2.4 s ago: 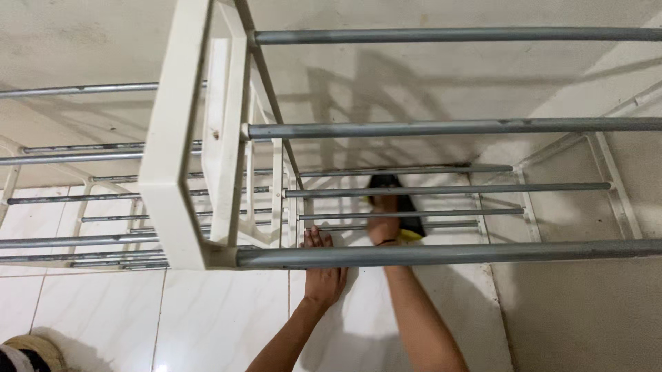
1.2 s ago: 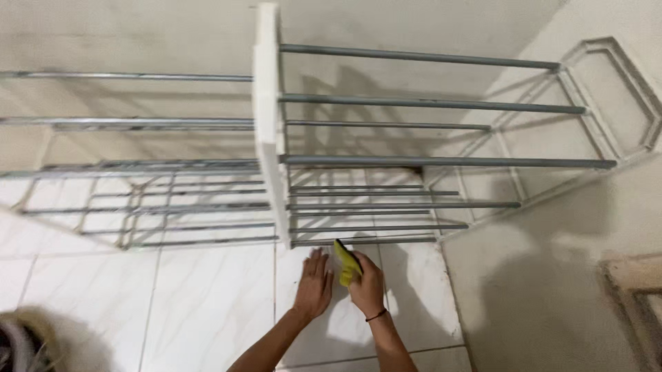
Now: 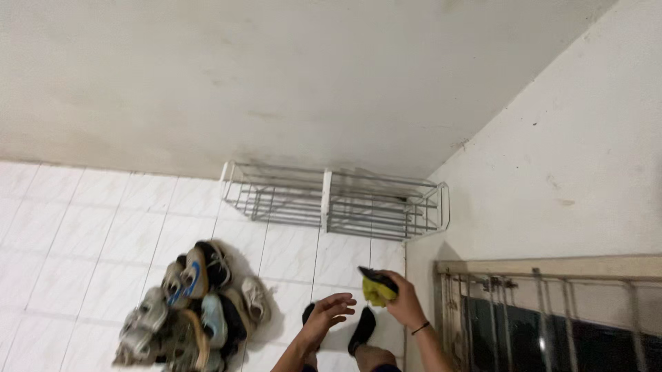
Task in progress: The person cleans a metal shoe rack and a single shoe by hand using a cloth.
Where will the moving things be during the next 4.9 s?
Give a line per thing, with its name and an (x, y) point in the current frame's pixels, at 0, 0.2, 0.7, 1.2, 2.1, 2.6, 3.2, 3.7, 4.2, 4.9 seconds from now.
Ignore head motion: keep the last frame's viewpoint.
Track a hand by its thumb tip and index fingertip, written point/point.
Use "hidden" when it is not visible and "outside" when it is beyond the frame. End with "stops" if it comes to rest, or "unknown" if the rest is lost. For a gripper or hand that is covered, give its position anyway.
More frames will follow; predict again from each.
yellow and dark grey cloth: (378, 286) (400, 306) outside outside (352, 308) (340, 320) (340, 298) (334, 276) (311, 268) (240, 297)
left hand: (343, 306)/(349, 298) (317, 342)/(323, 330) outside outside (291, 300)/(291, 290) (283, 311)/(284, 301) (276, 292)/(277, 283) (268, 276)/(268, 268) (252, 305)/(251, 297) (196, 361)/(196, 354)
right hand: (380, 296)/(379, 273) (401, 316)/(402, 292) outside outside (353, 314)/(358, 301) (346, 325)/(348, 315) (347, 301)/(348, 291) (340, 283)/(343, 270) (310, 269)/(315, 260) (237, 297)/(227, 287)

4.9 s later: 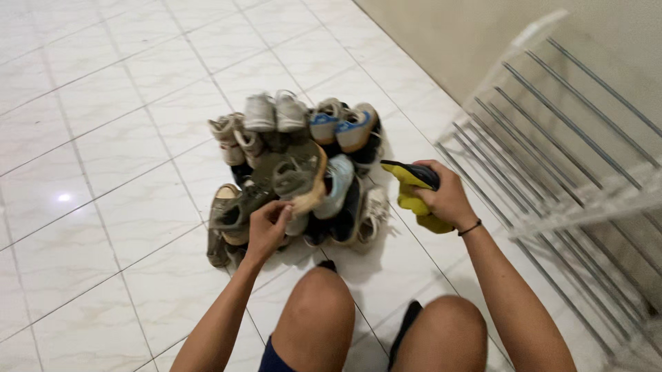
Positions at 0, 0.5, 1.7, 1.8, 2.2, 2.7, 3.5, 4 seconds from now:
yellow and dark grey cloth: (416, 192) (351, 181) (501, 190) (538, 201) outside outside (620, 328) outside
olive green sneaker with tan sole: (298, 179) (329, 209) (444, 171) (473, 175) (579, 260) (594, 327) (538, 328) (544, 338)
left hand: (289, 209)/(291, 205) (294, 192)/(311, 203) (443, 179)/(440, 160) (475, 184)/(474, 162) (587, 267)/(594, 248) (597, 333)/(622, 294) (534, 325)/(577, 294) (535, 334)/(580, 318)
right hand: (414, 187)/(416, 166) (340, 165)/(339, 173) (503, 169)/(487, 167) (544, 182)/(525, 176) outside/(659, 287) outside (607, 343)/(626, 330) outside

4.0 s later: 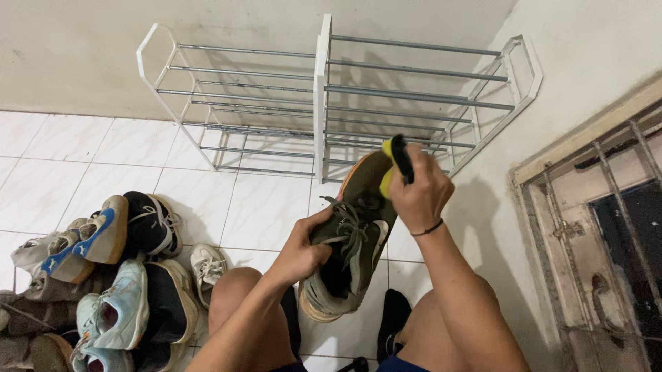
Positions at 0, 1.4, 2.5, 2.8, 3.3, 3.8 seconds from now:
yellow and dark grey cloth: (396, 165) (389, 189) (398, 161) (380, 182) (390, 185) (384, 193)
olive green sneaker with tan sole: (349, 236) (337, 213) (339, 229) (330, 215) (322, 206) (304, 203)
left hand: (328, 250)/(342, 208) (308, 237)/(321, 183) (304, 248)/(324, 201) (298, 232)/(313, 194) (291, 231)/(302, 184) (277, 223)/(282, 183)
right hand: (399, 161)/(405, 146) (387, 165)/(385, 177) (392, 177)/(402, 159) (372, 194)/(385, 180) (409, 189)/(398, 173) (404, 198)/(391, 190)

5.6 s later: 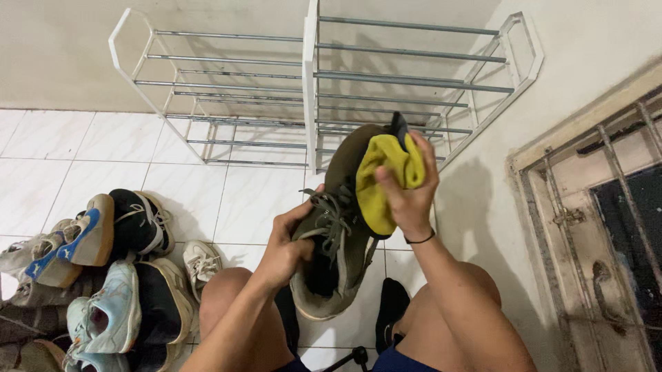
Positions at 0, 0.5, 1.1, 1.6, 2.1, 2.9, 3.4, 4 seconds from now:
yellow and dark grey cloth: (388, 174) (370, 200) (397, 176) (387, 178) (361, 204) (367, 185) (344, 231) (355, 222)
olive green sneaker with tan sole: (337, 224) (326, 210) (340, 236) (338, 227) (326, 196) (332, 195) (297, 176) (312, 190)
left hand: (307, 248)/(322, 198) (294, 237)/(303, 179) (312, 253)/(325, 217) (311, 245)/(326, 191) (299, 231)/(294, 171) (305, 228)/(305, 175) (281, 210)/(272, 167) (291, 217)/(296, 183)
right hand: (387, 165)/(404, 138) (375, 192)/(384, 167) (397, 157)/(410, 137) (380, 171)/(391, 159) (349, 209)/(356, 188) (360, 185)/(364, 170) (348, 230)/(341, 204) (354, 225)/(351, 187)

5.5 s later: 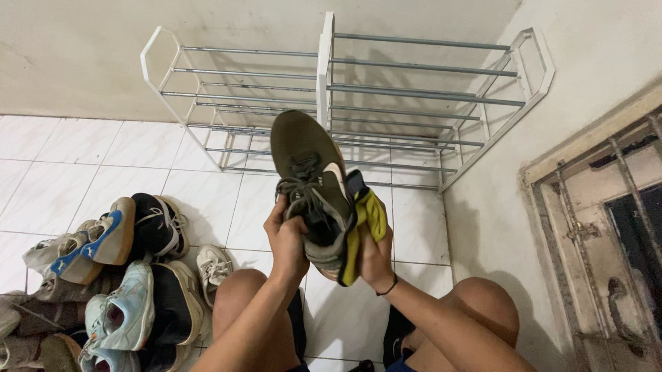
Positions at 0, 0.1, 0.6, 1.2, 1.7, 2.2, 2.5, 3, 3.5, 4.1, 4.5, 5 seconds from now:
yellow and dark grey cloth: (364, 221) (366, 217) (392, 194) (397, 182) (381, 198) (409, 177) (390, 191) (388, 183) (366, 194) (378, 188) (397, 180) (366, 204)
olive green sneaker with tan sole: (313, 193) (318, 193) (347, 212) (353, 226) (344, 208) (356, 238) (347, 241) (348, 242) (342, 250) (344, 245) (348, 239) (338, 241)
left hand: (303, 226)/(299, 186) (307, 227)/(306, 187) (322, 239)/(325, 201) (326, 248)/(341, 194) (314, 242)/(326, 194) (337, 252)/(349, 218) (331, 250)/(345, 217) (327, 254)/(346, 225) (327, 252)/(342, 233) (326, 253)/(342, 230) (325, 251)/(344, 222) (332, 251)/(334, 222)
right hand: (363, 225)/(361, 202) (364, 217)/(355, 206) (384, 188)/(394, 160) (388, 175)/(398, 161) (365, 201)/(372, 189) (402, 180)/(431, 148) (372, 219)/(364, 180) (379, 191)/(389, 156) (353, 227)/(353, 191) (362, 197)/(369, 167) (394, 184)/(411, 151) (368, 215)/(359, 183)

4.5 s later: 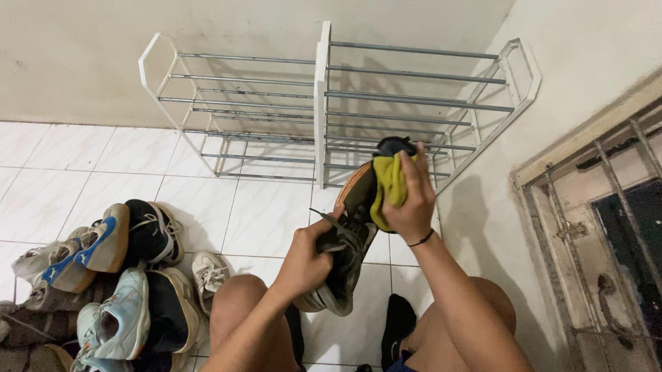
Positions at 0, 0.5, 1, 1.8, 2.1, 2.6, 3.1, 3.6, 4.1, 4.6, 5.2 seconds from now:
yellow and dark grey cloth: (391, 179) (361, 203) (370, 194) (379, 202) (408, 189) (414, 189) (400, 181) (367, 201) (370, 201) (378, 191) (372, 202)
olive green sneaker with tan sole: (344, 238) (335, 240) (333, 233) (342, 228) (350, 217) (344, 212) (328, 200) (321, 205) (322, 199) (310, 192) (325, 190)
left hand: (322, 250)/(340, 222) (329, 250)/(330, 221) (324, 250)/(326, 225) (332, 251)/(320, 196) (304, 208)/(272, 205) (334, 225)/(325, 207) (314, 216)/(304, 198) (317, 215)/(312, 197) (315, 217)/(307, 197) (286, 210)/(280, 193) (317, 216)/(312, 193)
right hand: (388, 183)/(403, 150) (363, 214)/(353, 183) (375, 201)/(378, 173) (373, 195)/(396, 177) (408, 170)/(426, 164) (412, 178)/(433, 166) (404, 182)/(421, 156) (354, 221)/(357, 191) (349, 215)/(350, 191) (382, 190)/(392, 166) (352, 223)/(349, 193)

